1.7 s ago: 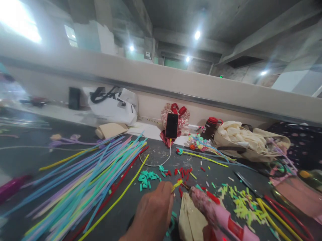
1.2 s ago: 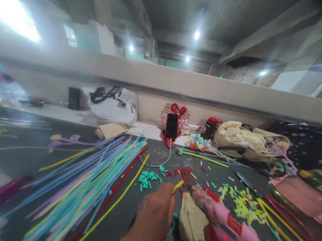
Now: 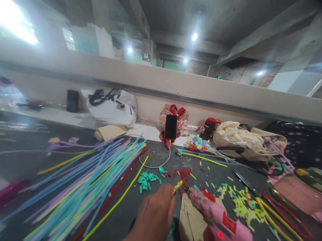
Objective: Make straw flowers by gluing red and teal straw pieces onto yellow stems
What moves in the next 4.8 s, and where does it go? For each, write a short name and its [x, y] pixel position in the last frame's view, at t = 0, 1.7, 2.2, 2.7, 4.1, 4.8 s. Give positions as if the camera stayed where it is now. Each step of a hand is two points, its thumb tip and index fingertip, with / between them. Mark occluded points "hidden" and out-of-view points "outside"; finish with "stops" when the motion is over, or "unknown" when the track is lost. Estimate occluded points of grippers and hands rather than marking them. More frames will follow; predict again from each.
yellow pipe-cleaner stem: [177, 187] [177, 187] [170, 187] [170, 190] [173, 199] [176, 197]
left hand: [170, 198]/[173, 203] [169, 198]/[173, 205] [174, 198]/[176, 203] [181, 198]/[179, 202] [189, 209]/[185, 215] [189, 203]/[188, 218]

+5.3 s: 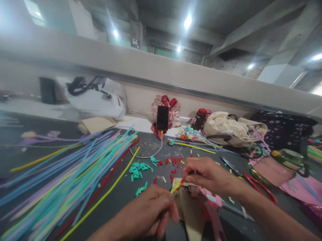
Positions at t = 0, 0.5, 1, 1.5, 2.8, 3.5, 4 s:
yellow pipe-cleaner stem: [174, 189] [174, 194] [174, 196] [174, 196] [155, 188] [169, 175] [168, 175]
short red straw piece: [182, 181] [180, 187] [180, 189] [179, 190] [164, 164] [175, 171] [171, 169]
left hand: [174, 200]/[179, 227] [175, 204]/[180, 233] [175, 204]/[180, 233] [175, 205]/[181, 234] [165, 176]/[170, 194] [170, 180]/[170, 195] [171, 181]/[173, 188]
right hand: [187, 178]/[188, 182] [184, 185]/[185, 189] [186, 187]/[183, 190] [187, 188]/[183, 189] [187, 186]/[179, 190] [194, 185]/[188, 187] [195, 189]/[189, 194]

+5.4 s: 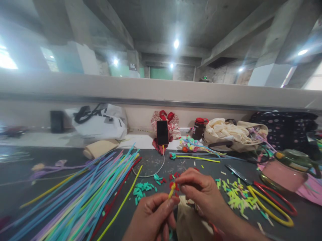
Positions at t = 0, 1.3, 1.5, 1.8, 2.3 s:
yellow pipe-cleaner stem: [171, 195] [161, 209] [162, 209] [161, 218] [164, 233]
short red straw piece: [173, 185] [154, 175] [161, 173] [162, 174] [169, 180]
left hand: [178, 198]/[175, 221] [163, 188]/[167, 193] [164, 188]/[168, 199] [166, 190]/[166, 199] [173, 197]/[172, 206]
right hand: [182, 189]/[175, 186] [159, 225]/[161, 230] [158, 229]/[158, 233] [166, 222]/[168, 229] [237, 239]/outside

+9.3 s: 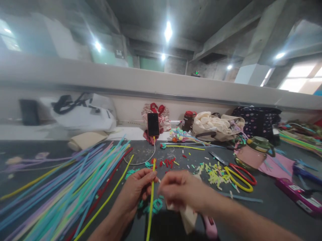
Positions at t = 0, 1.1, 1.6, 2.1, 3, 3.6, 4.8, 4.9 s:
yellow pipe-cleaner stem: [151, 197] [154, 191] [152, 192] [150, 193] stops
short red straw piece: hidden [166, 171] [163, 173] [158, 180] hidden hidden [156, 176] [155, 176]
right hand: [170, 185]/[167, 186] [167, 175]/[164, 174] [164, 174]/[161, 185] [158, 179]/[160, 195] [159, 177]/[162, 181] [159, 179]/[161, 183] [157, 181]/[158, 182] [155, 181]/[157, 181]

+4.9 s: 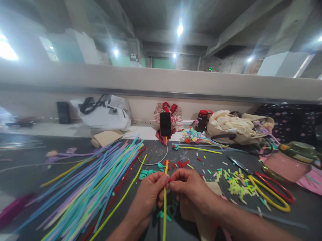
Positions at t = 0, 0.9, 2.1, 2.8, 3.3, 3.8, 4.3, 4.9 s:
yellow pipe-cleaner stem: [165, 199] [168, 199] [167, 198] [180, 192] [180, 192] [180, 192] [180, 192] [162, 205]
short red straw piece: [166, 163] [170, 164] [171, 167] [187, 187] [186, 187] [186, 187] [185, 186] [182, 179]
short red straw piece: [170, 180] [174, 179] [175, 185] [187, 182] [188, 185] [187, 186] [187, 187] [184, 179]
left hand: [170, 175]/[167, 186] [175, 178]/[171, 186] [174, 179]/[172, 195] [181, 191]/[182, 207] [181, 190]/[181, 207] [180, 191]/[181, 206] [181, 190]/[181, 206] [178, 184]/[179, 199]
right hand: [170, 186]/[172, 186] [175, 181]/[175, 184] [181, 187]/[180, 190] [193, 179]/[193, 185] [192, 184]/[192, 188] [191, 184]/[192, 188] [192, 186]/[191, 188] [198, 170]/[192, 177]

